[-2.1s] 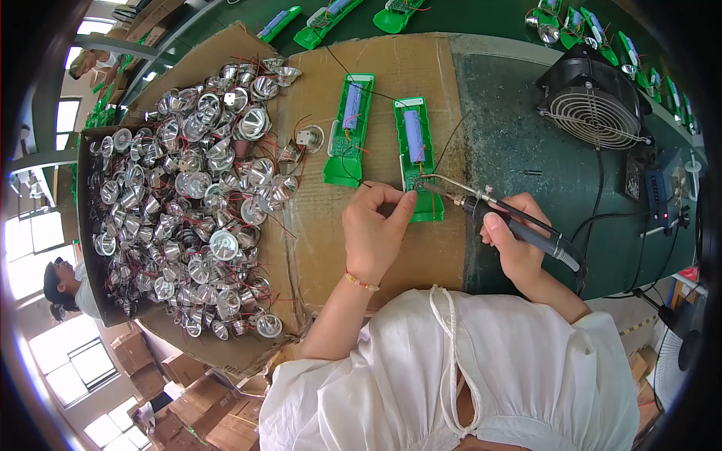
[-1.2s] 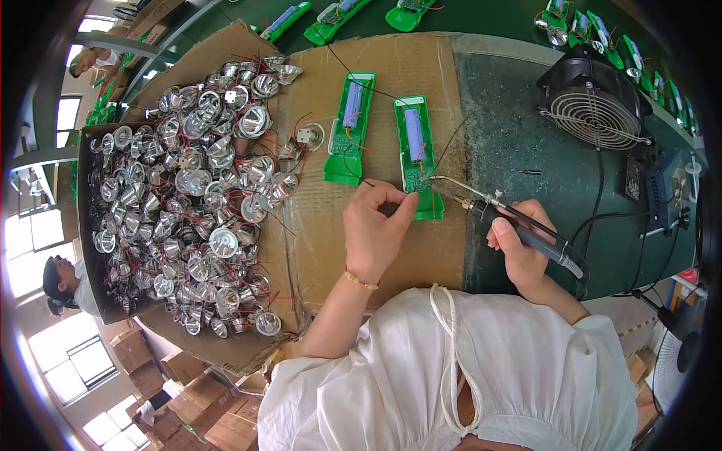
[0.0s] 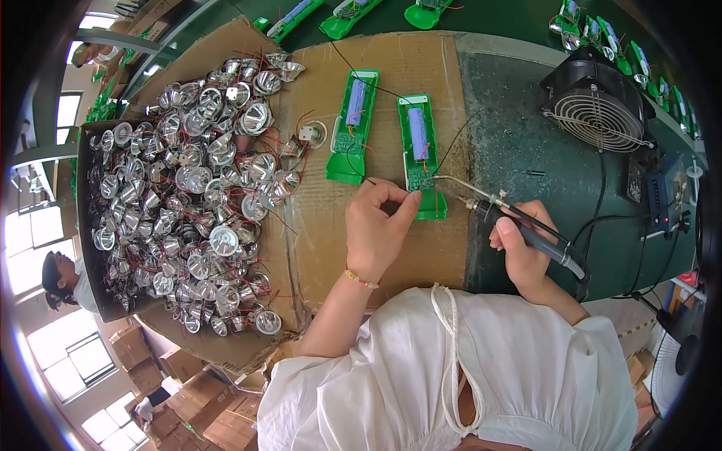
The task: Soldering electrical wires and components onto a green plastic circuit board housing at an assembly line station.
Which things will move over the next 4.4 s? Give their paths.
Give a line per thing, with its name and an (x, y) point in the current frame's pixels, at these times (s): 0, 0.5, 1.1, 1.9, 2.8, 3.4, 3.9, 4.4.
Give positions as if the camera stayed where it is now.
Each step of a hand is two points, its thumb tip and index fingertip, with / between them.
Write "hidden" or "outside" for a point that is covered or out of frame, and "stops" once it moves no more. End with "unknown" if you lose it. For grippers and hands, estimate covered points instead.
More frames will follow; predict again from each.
soldering iron with solder feeder: (519, 228) (518, 228) (516, 227) (513, 225) (550, 228) (539, 222) (544, 212) (547, 213)
green housing with battery: (421, 156) (421, 156) (421, 156) (421, 156) (449, 145) outside stops
silver reflector cup with wires: hidden hidden hidden hidden (438, 233) (524, 2) stops
left hand: (414, 194)/(405, 199) (414, 194)/(405, 199) (414, 195)/(405, 200) (412, 190)/(404, 198) (414, 186)/(411, 190) (429, 15)/(422, 20) (312, 157)/(284, 148) (296, 220)/(288, 219)

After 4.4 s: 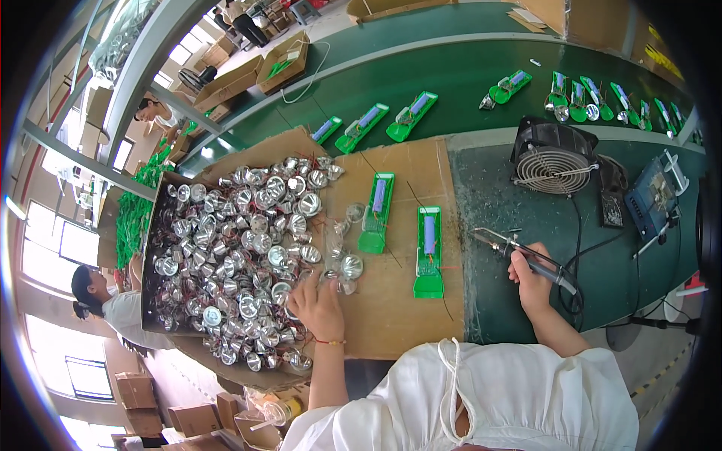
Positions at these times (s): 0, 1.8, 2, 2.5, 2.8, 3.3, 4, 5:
soldering iron with solder feeder: (530, 259) (506, 297) (507, 296) (501, 292) (501, 290) (504, 292) (534, 280) (536, 272)
green housing with battery: (429, 251) (429, 251) (429, 251) (429, 251) (429, 251) (429, 251) (456, 197) (489, 114)
silver reflector cup with wires: hidden hidden hidden hidden hidden hidden (454, 238) (453, 130)
left hand: (334, 281)/(328, 280) (425, 277)/(418, 279) (426, 277)/(419, 280) (425, 274)/(417, 280) (424, 274)/(417, 281) (424, 274)/(417, 281) (438, 221)/(431, 233) (341, 261)/(337, 260)
right hand: (514, 251)/(517, 253) (485, 291)/(491, 289) (488, 290)/(495, 287) (480, 285)/(487, 283) (481, 282)/(487, 282) (484, 283)/(491, 282) (512, 268)/(516, 269) (521, 261)/(523, 262)

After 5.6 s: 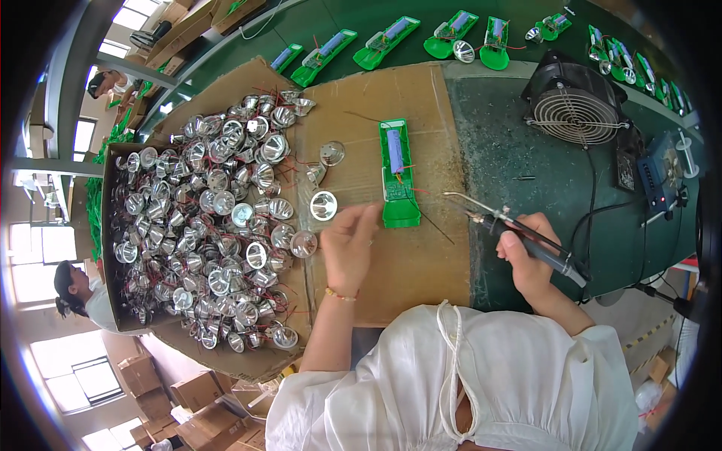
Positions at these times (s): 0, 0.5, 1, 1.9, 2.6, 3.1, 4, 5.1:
soldering iron with solder feeder: (525, 241) (491, 229) (489, 230) (492, 221) (499, 221) (545, 224) (538, 230) (541, 210)
green housing with battery: (397, 173) (397, 173) (397, 173) (397, 173) (397, 173) (394, 172) (412, 1) (412, 1)
green housing with battery: (386, 42) (386, 42) (386, 42) (386, 42) (386, 42) (386, 42) (440, 20) (442, 187)
silver reflector cup with wires: hidden hidden hidden hidden hidden (408, 255) (408, 24) (408, 24)
left hand: (373, 209)/(378, 211) (389, 201)/(384, 208) (390, 200)/(385, 208) (395, 212)/(392, 211) (396, 212)/(394, 213) (383, 218)/(381, 219) (421, 50)/(430, 38) (329, 235)/(316, 223)
right hand: (503, 231)/(511, 228) (464, 221)/(474, 219) (466, 221)/(474, 219) (465, 211)/(473, 209) (474, 210)/(482, 207) (524, 211)/(528, 211) (511, 214)/(522, 211) (527, 196)/(530, 198)

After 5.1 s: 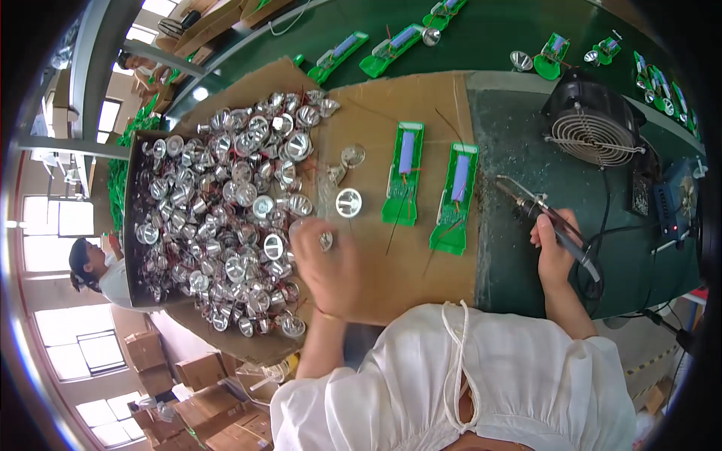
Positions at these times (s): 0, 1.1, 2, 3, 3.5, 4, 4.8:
soldering iron with solder feeder: (553, 229) (527, 266) (535, 266) (523, 288) (539, 272) (493, 235) (473, 225)
green housing with battery: (403, 173) (403, 173) (403, 173) (403, 173) (403, 173) (400, 169) (365, 169)
silver reflector cup with wires: (349, 203) hidden (422, 241) hidden hidden (505, 61) (505, 61)
left hand: (345, 234)/(333, 221) (437, 226)/(431, 230) (439, 228)/(435, 233) unknown
right hand: (541, 215)/(544, 216) (504, 255)/(512, 250) (516, 254)/(523, 251) (499, 272)/(514, 264) (519, 267)/(529, 247) (480, 244)/(492, 214) (466, 223)/(461, 196)

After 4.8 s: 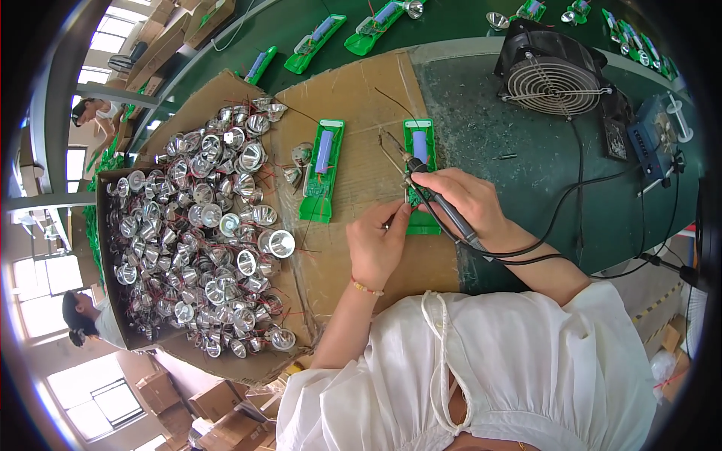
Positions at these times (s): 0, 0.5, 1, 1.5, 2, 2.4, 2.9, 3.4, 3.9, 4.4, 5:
soldering iron with solder feeder: (440, 201) (435, 202) (433, 200) (523, 229) (517, 215) (527, 206) (527, 234) (498, 258) (496, 253) (498, 256) (495, 251)
green housing with battery: (421, 176) (419, 175) (419, 172) (446, 46) (475, 15) (475, 15) (475, 15) (475, 15) (475, 15) hidden hidden
green housing with battery: (373, 28) (373, 28) (373, 28) (373, 28) (390, 53) (406, 197) stops
silver reflector cup with wires: hidden hidden hidden hidden hidden (246, 158) (246, 165) (362, 264) (375, 253) stops
left hand: (405, 206)/(404, 201) (402, 207)/(400, 202) (405, 214)/(406, 204) (434, 53)/(421, 55) (393, 76)/(376, 51) (340, 214)/(311, 202) (255, 161)/(252, 155) (386, 239)/(384, 239) (392, 231)/(389, 236) stops
right hand: (432, 200)/(420, 173) (429, 202)/(416, 177) (427, 198)/(415, 173) (494, 213)/(501, 198) (491, 209)/(497, 195) (507, 200)/(511, 187) (504, 226)/(510, 212) (474, 257)/(480, 243) (470, 248)/(478, 238) (474, 253)/(480, 243) (473, 247)/(476, 237)

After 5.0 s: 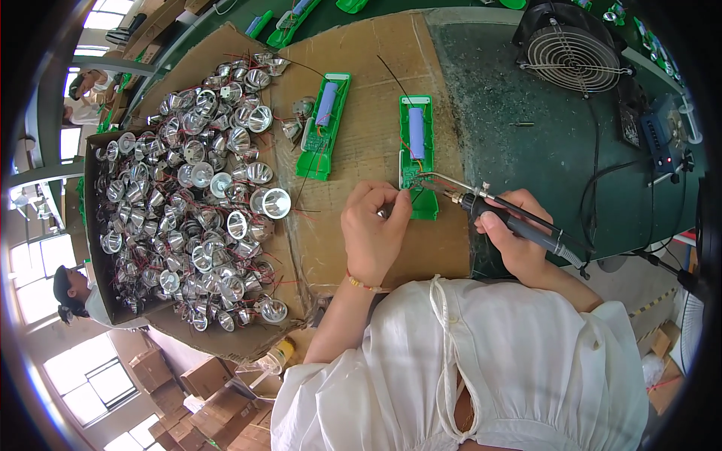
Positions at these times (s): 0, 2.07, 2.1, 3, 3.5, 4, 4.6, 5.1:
soldering iron with solder feeder: (510, 221) (440, 185) (436, 185) (434, 182) (491, 185) (527, 192) (543, 180) (546, 212)
green housing with battery: (417, 156) (422, 150) (419, 151) (421, 152) (409, 141) outside stops
green housing with battery: (353, 5) (353, 5) (353, 5) (353, 5) (353, 5) outside (419, 154) (419, 154)
silver reflector cup with wires: (382, 213) (402, 235) (402, 235) (402, 235) (406, 231) outside stops
left hand: (403, 192)/(397, 196) (397, 192)/(395, 186) (398, 191)/(396, 185) (401, 195)/(401, 188) (393, 185)/(389, 182) outside (412, 190)/(378, 160) (308, 211)/(302, 210)
right hand: (487, 215)/(490, 205) (438, 194)/(427, 160) (430, 189)/(416, 158) (429, 186)/(415, 158) (463, 191)/(479, 155) (504, 180)/(514, 162) (523, 170)/(526, 153) (518, 199)/(524, 178)

